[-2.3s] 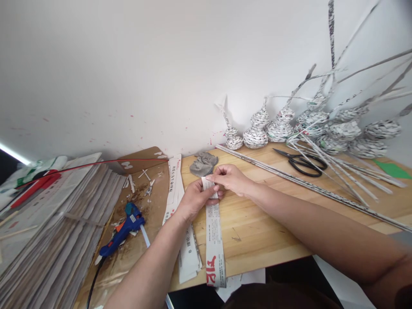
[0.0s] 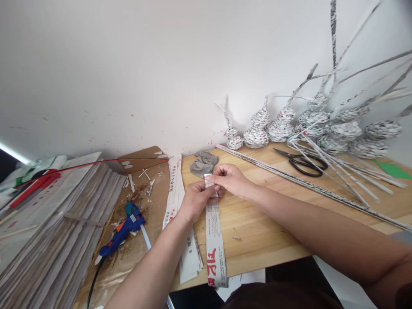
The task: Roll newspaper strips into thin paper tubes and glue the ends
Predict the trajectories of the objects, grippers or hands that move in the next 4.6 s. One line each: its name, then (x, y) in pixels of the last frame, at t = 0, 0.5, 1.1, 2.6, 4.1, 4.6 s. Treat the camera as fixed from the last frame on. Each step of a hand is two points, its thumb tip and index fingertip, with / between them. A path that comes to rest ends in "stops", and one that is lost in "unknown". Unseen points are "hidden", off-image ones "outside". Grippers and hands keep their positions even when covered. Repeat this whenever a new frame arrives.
newspaper strip with red lettering: (214, 231) (216, 231) (219, 229) (225, 222) (218, 226) (212, 228)
crumpled grey cloth: (204, 163) (204, 163) (204, 163) (203, 159) (199, 173) (199, 173)
left hand: (220, 185)/(222, 189) (219, 185)/(225, 190) (217, 183)/(222, 186) (208, 171)/(199, 157) (218, 182)/(219, 182) (220, 183)/(219, 185)
right hand: (206, 177)/(216, 178) (206, 179)/(212, 183) (215, 166)/(209, 162) (220, 170)/(219, 174) (213, 177)/(211, 180) (213, 175)/(212, 180)

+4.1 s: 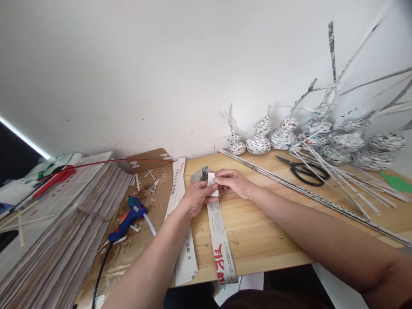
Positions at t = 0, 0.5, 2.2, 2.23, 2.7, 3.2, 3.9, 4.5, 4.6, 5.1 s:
left hand: (219, 185)/(220, 186) (221, 187)/(220, 189) (221, 187)/(221, 191) (221, 187)/(221, 191) (224, 192)/(224, 192) unknown
right hand: (214, 181)/(213, 184) (214, 179)/(214, 183) (216, 179)/(215, 183) (216, 179)/(215, 183) (215, 179)/(217, 183) (213, 181)/(222, 185) (214, 183)/(220, 185) stops

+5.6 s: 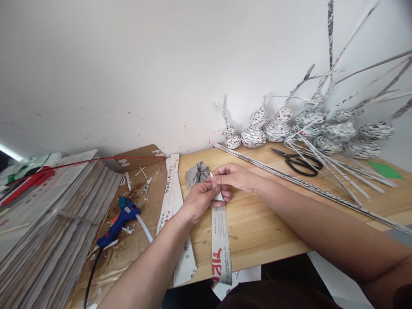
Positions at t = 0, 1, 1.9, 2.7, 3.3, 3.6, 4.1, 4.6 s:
left hand: (224, 186)/(230, 189) (230, 194)/(233, 194) (229, 192)/(233, 192) (229, 191)/(233, 195) stops

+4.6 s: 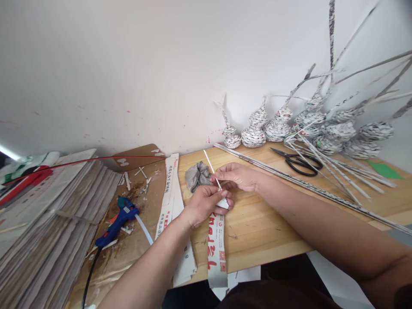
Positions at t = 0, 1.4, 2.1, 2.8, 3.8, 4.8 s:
newspaper strip with red lettering: (217, 221) (217, 219) (219, 218) (219, 217) (217, 216) (214, 212)
crumpled grey cloth: (198, 175) (198, 175) (198, 175) (198, 175) (191, 175) (197, 164)
right hand: (214, 176)/(214, 181) (215, 176)/(216, 180) (214, 176)/(218, 181) (215, 177)/(219, 181) (191, 169)/(194, 172) (206, 173)/(207, 179)

